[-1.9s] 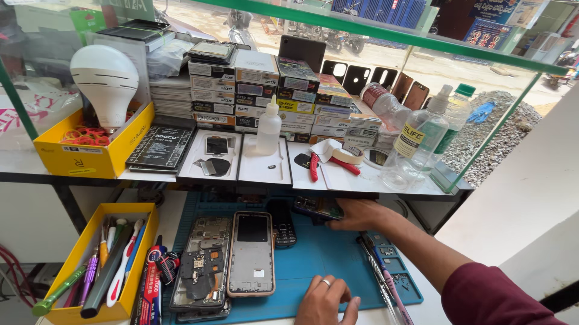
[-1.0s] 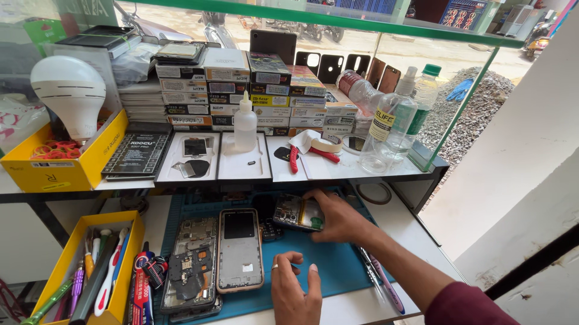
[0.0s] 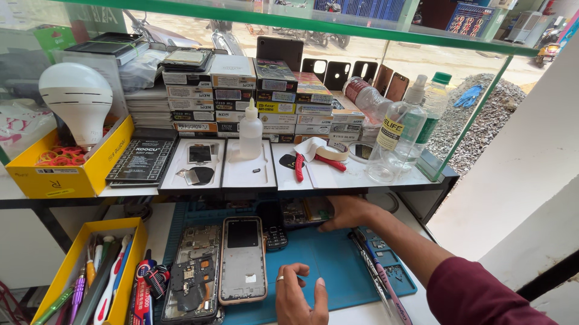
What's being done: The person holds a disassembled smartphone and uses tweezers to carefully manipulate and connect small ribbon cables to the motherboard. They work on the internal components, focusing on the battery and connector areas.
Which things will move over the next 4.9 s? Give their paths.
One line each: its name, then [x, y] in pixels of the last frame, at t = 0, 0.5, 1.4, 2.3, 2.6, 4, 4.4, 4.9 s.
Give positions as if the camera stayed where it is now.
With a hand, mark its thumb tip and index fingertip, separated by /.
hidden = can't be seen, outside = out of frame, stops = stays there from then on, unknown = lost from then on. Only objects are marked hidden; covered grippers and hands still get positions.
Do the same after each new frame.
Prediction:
blue smartphone chassis with exposed battery: [306, 211] [310, 256] [300, 244] [322, 227] [312, 245] [307, 255] [289, 282] [275, 287]
black display panel with orange flex cable: hidden hidden [315, 259] [318, 250] [317, 260] [339, 246] [339, 246] [317, 250]
left hand: [319, 284]/[307, 272] [310, 280]/[291, 265] [319, 285]/[289, 256] [336, 299]/[318, 278] [342, 302]/[319, 280] [305, 273]/[292, 251] [258, 271]/[294, 250] [251, 276]/[283, 261]
right hand: [322, 232]/[316, 195] [329, 285]/[310, 238] [333, 242]/[320, 232] [349, 227]/[337, 217] [338, 248]/[327, 236] [321, 280]/[316, 258] [314, 271]/[300, 267] [341, 256]/[351, 230]

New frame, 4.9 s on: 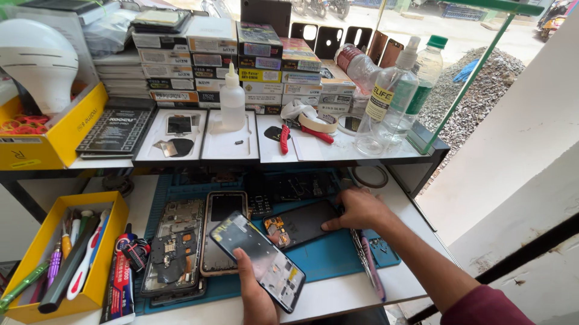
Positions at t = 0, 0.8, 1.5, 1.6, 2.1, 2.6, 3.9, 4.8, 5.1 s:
blue smartphone chassis with exposed battery: [259, 261] [263, 264] [263, 262] [264, 263] [262, 263] [259, 265] [274, 258] [268, 252] [267, 253]
black display panel with orange flex cable: [302, 224] [302, 228] [305, 219] [304, 218] [300, 213] [368, 283] hidden [285, 250] [282, 252]
left hand: [234, 251]/[267, 236] [240, 251]/[275, 239] [241, 250]/[276, 241] [241, 251]/[277, 243] [239, 252]/[274, 240] [224, 260]/[268, 237] [259, 250]/[277, 231] [259, 247]/[279, 245] [260, 251]/[278, 240]
right hand: [327, 230]/[339, 204] [316, 235]/[338, 220] [330, 203]/[342, 205] [330, 201]/[342, 204] [321, 198]/[327, 191] [372, 240]/[344, 248] [319, 260]/[313, 229] [280, 268]/[287, 231] [278, 273]/[285, 235]

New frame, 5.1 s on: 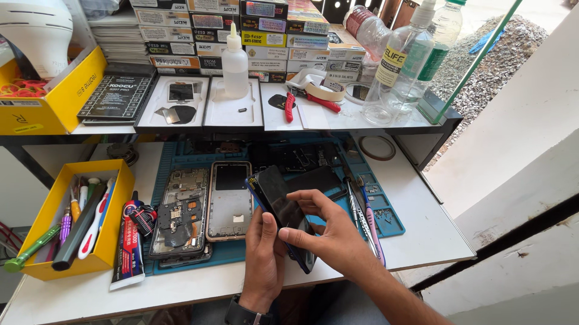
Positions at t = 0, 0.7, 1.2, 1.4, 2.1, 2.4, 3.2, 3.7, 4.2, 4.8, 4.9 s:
blue smartphone chassis with exposed battery: [271, 217] [275, 217] [277, 219] [275, 228] [292, 211] [286, 202] [272, 226] [273, 227] [280, 227] stops
black display panel with orange flex cable: [286, 213] [280, 212] [280, 214] [281, 226] [294, 210] [284, 205] hidden hidden hidden hidden hidden
small circuit board on a thin antenna wire: hidden hidden hidden hidden hidden [298, 243] [310, 229] [312, 241] hidden hidden hidden
left hand: [264, 214]/[282, 206] [271, 211]/[286, 198] [272, 211]/[285, 202] [265, 210]/[287, 202] [282, 204]/[294, 199] [285, 205]/[274, 185] [228, 221]/[268, 194] [233, 218]/[275, 196] [241, 216]/[283, 197] stops
right hand: [281, 235]/[289, 200] [282, 232]/[283, 204] [284, 247]/[279, 209] [309, 235]/[306, 221] [326, 244]/[323, 223] [330, 248]/[322, 226] [323, 239]/[319, 230] [312, 250]/[310, 239] [310, 244]/[314, 239] [314, 244]/[315, 240] [314, 245]/[316, 236]

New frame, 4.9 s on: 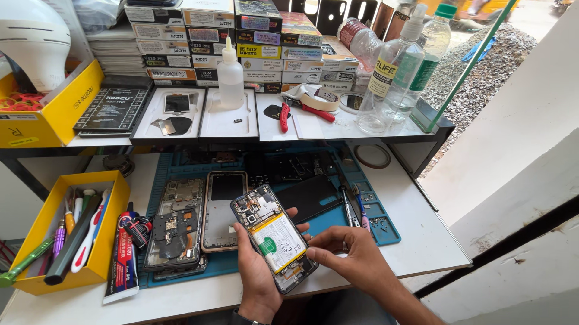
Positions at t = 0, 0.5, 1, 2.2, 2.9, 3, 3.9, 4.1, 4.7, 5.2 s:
small circuit board on a thin antenna wire: hidden [311, 246] [313, 247] hidden hidden hidden [315, 248] [332, 239] [332, 238] [334, 244]
left hand: [235, 226]/[276, 207] [234, 226]/[276, 206] [232, 228]/[273, 207] [229, 229]/[271, 206] [233, 226]/[277, 207] [233, 227]/[275, 206] [228, 226]/[267, 205] [226, 225]/[266, 203] stops
right hand: [310, 255]/[312, 247] [314, 254]/[313, 250] [307, 273]/[308, 268] [294, 300]/[300, 258] [307, 275]/[301, 257] [307, 275]/[300, 258] [321, 261]/[302, 232] [324, 246]/[316, 237] [342, 241]/[342, 234] [332, 246]/[334, 233]

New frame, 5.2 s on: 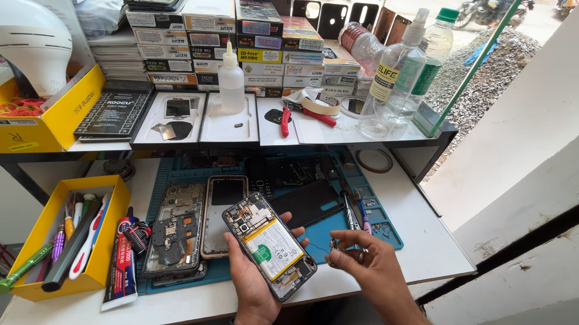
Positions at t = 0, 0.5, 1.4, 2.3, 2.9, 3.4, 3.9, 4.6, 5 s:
blue smartphone chassis with exposed battery: [270, 246] [269, 245] [269, 246] [268, 244] [264, 243] [263, 242] [263, 242] [260, 232] [261, 232]
small circuit board on a thin antenna wire: [334, 249] [336, 249] [336, 240] [331, 236] [304, 261] [305, 255] [304, 257] [305, 253] [307, 250]
left hand: [222, 233]/[263, 208] [224, 235]/[263, 207] [224, 233]/[263, 207] [225, 233]/[264, 209] [224, 235]/[264, 211] [222, 237]/[259, 210] [256, 233]/[260, 210] [286, 237]/[274, 220] [288, 244]/[251, 221]
right hand: [331, 252]/[334, 238] [343, 238]/[343, 238] [335, 252]/[344, 228] [340, 250]/[347, 222] [312, 280]/[314, 261] [315, 272]/[317, 240] [303, 271]/[326, 229] [304, 267]/[322, 238] [309, 263]/[317, 249]

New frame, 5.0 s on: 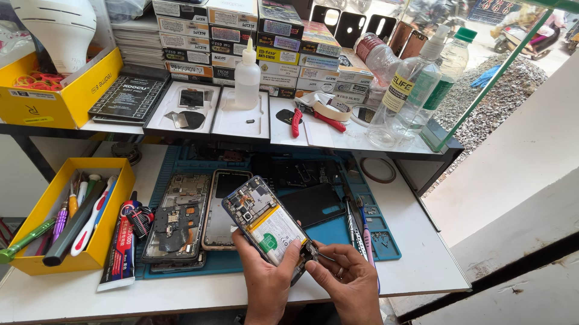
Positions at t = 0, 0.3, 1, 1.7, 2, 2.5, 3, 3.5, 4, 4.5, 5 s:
blue smartphone chassis with exposed battery: [268, 229] [273, 223] [275, 223] [276, 224] [282, 228] [286, 225] [299, 230] stops
small circuit board on a thin antenna wire: [310, 252] [312, 247] [310, 248] [310, 250] [310, 258] [314, 256] [322, 265] [315, 269] stops
left hand: [294, 244]/[258, 217] [305, 249]/[273, 221] [301, 252]/[270, 217] [300, 253]/[270, 215] [299, 256]/[273, 213] [305, 254]/[281, 216] [315, 262]/[295, 218] [312, 264]/[292, 214] [311, 267]/[293, 217] [310, 266]/[291, 217] [310, 267]/[289, 213]
right hand: [312, 265]/[320, 252] [313, 264]/[317, 253] [311, 265]/[317, 244] [308, 269]/[316, 246] [312, 270]/[319, 257] [317, 269]/[323, 253] [319, 277]/[319, 260] [318, 272]/[316, 258] [315, 278]/[315, 260] [328, 266]/[321, 250] [324, 274]/[324, 260]

